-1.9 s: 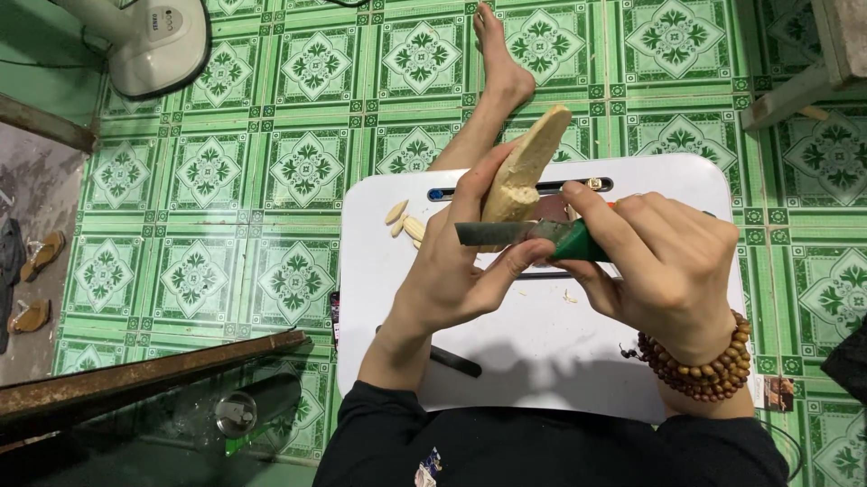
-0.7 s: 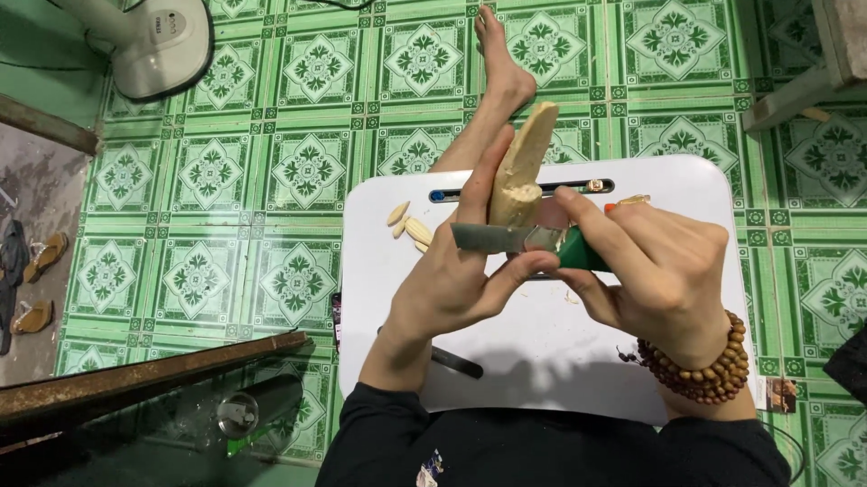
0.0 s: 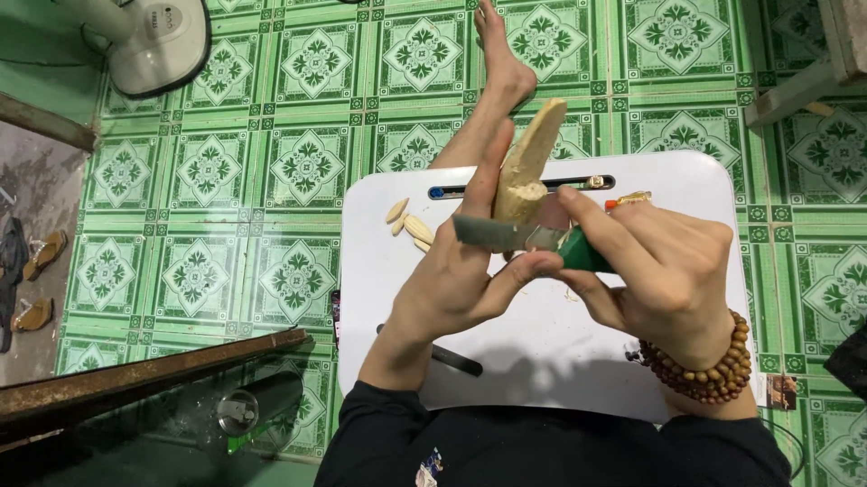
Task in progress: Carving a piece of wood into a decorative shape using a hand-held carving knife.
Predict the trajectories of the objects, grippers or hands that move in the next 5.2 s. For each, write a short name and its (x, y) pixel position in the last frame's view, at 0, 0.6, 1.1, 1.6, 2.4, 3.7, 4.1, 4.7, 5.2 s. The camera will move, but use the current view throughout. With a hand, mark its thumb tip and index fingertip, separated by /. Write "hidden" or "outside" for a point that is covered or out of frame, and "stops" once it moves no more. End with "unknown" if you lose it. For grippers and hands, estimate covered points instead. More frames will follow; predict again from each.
pale partly carved piece of wood: (524, 172) (533, 190) (529, 172) (522, 166) (526, 172) (515, 178) (515, 183) (507, 185) (514, 190)
green-handled utility knife: (569, 246) (577, 239) (568, 243) (571, 239) (625, 210) hidden hidden (559, 251) (558, 257)
left hand: (556, 260)/(521, 156) (557, 253)/(522, 161) (552, 258)/(514, 155) (553, 249)/(527, 162) (532, 222)/(519, 135) (529, 238)/(521, 131) (534, 247)/(527, 135) (551, 276)/(516, 142) (540, 274)/(508, 207)
right hand: (558, 267)/(570, 188) (561, 259)/(597, 179) (554, 262)/(574, 185) (558, 259)/(573, 182) (604, 238)/(622, 164) unknown

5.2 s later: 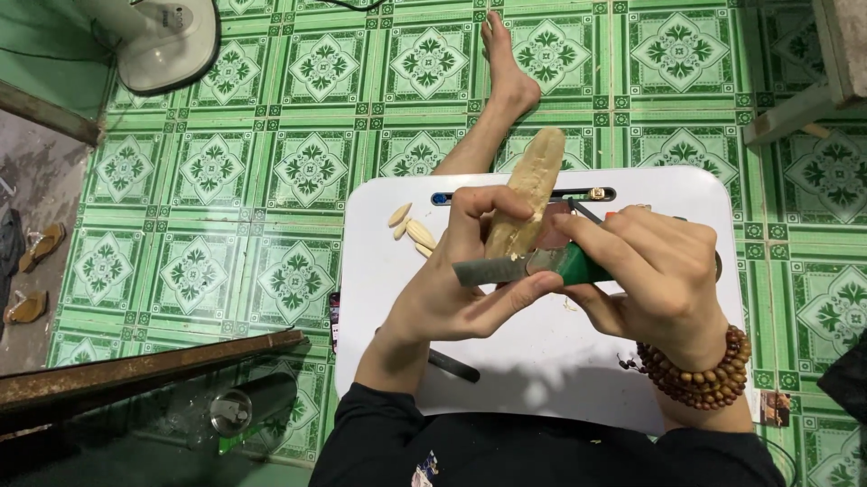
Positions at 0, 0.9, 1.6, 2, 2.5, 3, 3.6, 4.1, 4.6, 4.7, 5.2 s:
pale partly carved piece of wood: (526, 196) (529, 196) (525, 199) (521, 198) (522, 195) (515, 190) (530, 200) (518, 173) (498, 159) (495, 158) (516, 180)
green-handled utility knife: (566, 264) (568, 263) (571, 262) (572, 264) (571, 269) (575, 256) (583, 255) (666, 189) (607, 197) (602, 205) (567, 240)
left hand: (548, 280)/(519, 212) (552, 286)/(512, 221) (555, 280)/(514, 221) (556, 285)/(510, 228) (559, 288)/(517, 223) (561, 272)/(516, 216) (564, 272)/(521, 224) (525, 244)/(515, 170) (510, 215)/(497, 141) (510, 220)/(496, 144) (548, 249)/(529, 174)
right hand: (562, 284)/(567, 215) (564, 288)/(569, 213) (569, 289)/(579, 211) (566, 291)/(577, 211) (565, 293)/(576, 215) (567, 281)/(580, 207) (576, 278)/(590, 201) (702, 171)/(599, 171) (605, 204)/(573, 213) (603, 208)/(566, 204) (565, 261)/(565, 193)

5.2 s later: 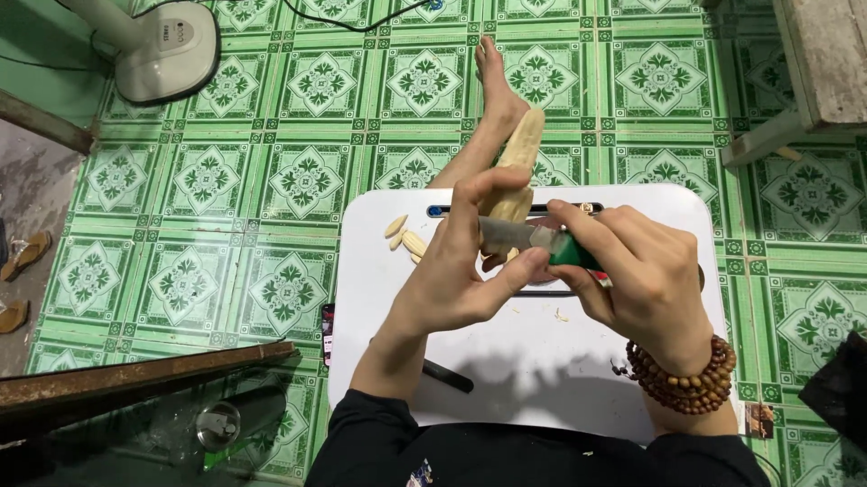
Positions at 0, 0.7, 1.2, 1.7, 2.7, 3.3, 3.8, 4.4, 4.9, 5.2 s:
pale partly carved piece of wood: (512, 189) (515, 188) (516, 191) (517, 199) (507, 202) (533, 223) (525, 212) (528, 208) (514, 207) (516, 215)
green-handled utility knife: (559, 246) (567, 251) (567, 257) (568, 258) (557, 250) (580, 268) (569, 264) (569, 261) (558, 255) (553, 260)
left hand: (541, 253)/(524, 184) (545, 266)/(521, 207) (548, 274)/(521, 213) (547, 275)/(517, 222) (537, 267)/(519, 176) (563, 288)/(540, 198) (551, 284)/(521, 186) (563, 289)/(533, 162) (549, 264)/(534, 168) (547, 276)/(533, 179)
right hand: (557, 266)/(557, 203) (559, 275)/(565, 209) (560, 282)/(567, 211) (560, 284)/(572, 213) (550, 277)/(559, 203) (576, 293)/(587, 211) (553, 288)/(575, 228) (554, 288)/(559, 224) (540, 264)/(559, 226) (527, 273)/(559, 226)

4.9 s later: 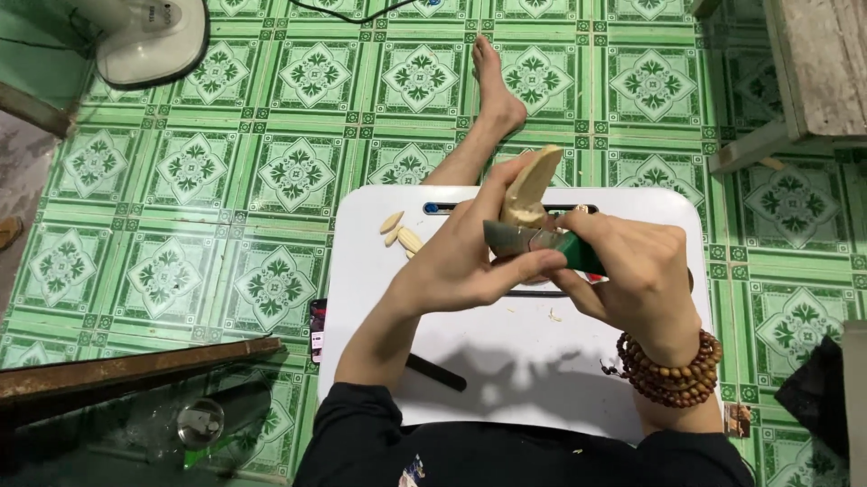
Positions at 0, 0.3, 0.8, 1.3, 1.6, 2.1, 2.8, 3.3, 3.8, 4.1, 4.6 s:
pale partly carved piece of wood: (526, 198) (527, 206) (534, 220) (537, 214) (543, 222) (533, 213) (543, 221) (524, 202) (521, 212) (476, 222) (412, 226)
green-handled utility knife: (566, 248) (560, 254) (571, 259) (566, 263) (579, 261) (565, 266) (586, 263) (622, 237) (570, 246) (530, 236) (475, 247)
left hand: (560, 257)/(547, 159) (557, 269)/(545, 170) (565, 283)/(543, 188) (564, 278)/(548, 173) (566, 283)/(549, 197) (564, 286)/(547, 174) (569, 286)/(548, 192) (533, 242)/(533, 168) (554, 263)/(548, 184) (513, 232)/(507, 216) (457, 228)/(454, 218)
right hand: (548, 257)/(567, 219) (534, 266)/(565, 219) (548, 259)/(578, 226) (547, 247)/(571, 217) (544, 278)/(583, 217) (541, 275)/(565, 210) (577, 229)/(586, 211) (573, 237)/(602, 195) (556, 270)/(567, 211) (542, 259)/(528, 194) (436, 175)/(439, 182)

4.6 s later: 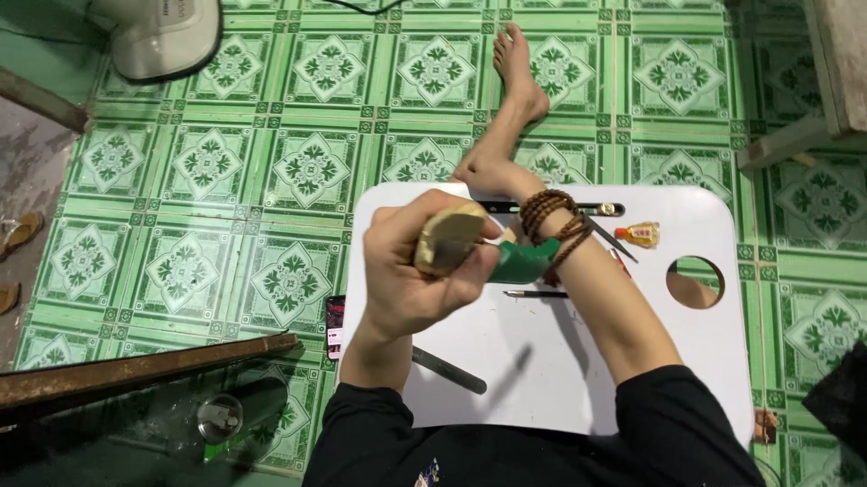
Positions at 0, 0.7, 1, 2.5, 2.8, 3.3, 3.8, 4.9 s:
pale partly carved piece of wood: (448, 238) (455, 221) (462, 216) (471, 206) (496, 203) (521, 212) (532, 224) (531, 199)
green-handled utility knife: (515, 261) (498, 253) (503, 249) (550, 247) (594, 255) (561, 278) (588, 260) (567, 266)
left hand: (496, 241)/(493, 231) (492, 229)/(488, 213) (497, 227)/(494, 209) (509, 254)/(480, 174) (513, 261)/(503, 150) (556, 288)/(528, 148) (566, 282)/(538, 171) (550, 273)/(529, 166)
right hand: (456, 174)/(459, 180) (484, 217)/(455, 196) (480, 215)/(446, 201) (528, 287)/(536, 234) (587, 278)/(577, 201) (555, 302)/(556, 227) (580, 282)/(586, 201) (564, 283)/(571, 204)

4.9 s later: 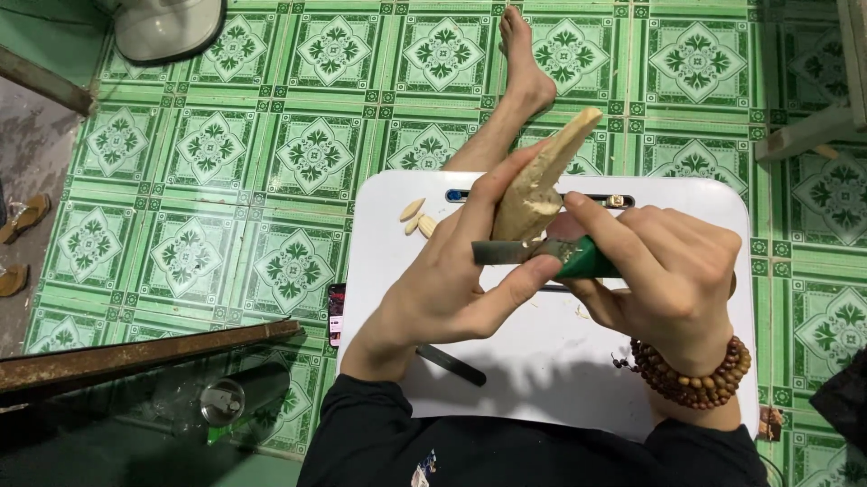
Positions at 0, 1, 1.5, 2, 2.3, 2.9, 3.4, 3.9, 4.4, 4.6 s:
pale partly carved piece of wood: (535, 187) (539, 201) (539, 199) (550, 211) (542, 208) (537, 211) (554, 209) (549, 215) (542, 220) (545, 213)
green-handled utility knife: (573, 257) (635, 244) (578, 262) (598, 271) (589, 271) (588, 275) (600, 258) (596, 276) (601, 273) (592, 278)
left hand: (554, 264)/(533, 151) (558, 251)/(547, 166) (574, 283)/(547, 145) (578, 295)/(557, 170) (572, 294)/(539, 165) (575, 293)/(537, 172) (581, 286)/(562, 174) (582, 307)/(556, 171) (584, 300)/(556, 183) (580, 307)/(544, 163)
right hand: (569, 276)/(578, 193) (619, 274)/(629, 191) (561, 282)/(572, 207) (585, 287)/(600, 204) (581, 288)/(588, 203) (578, 291)/(586, 208) (587, 282)/(607, 193) (583, 294)/(593, 206) (593, 298)/(611, 203) (588, 297)/(590, 208)

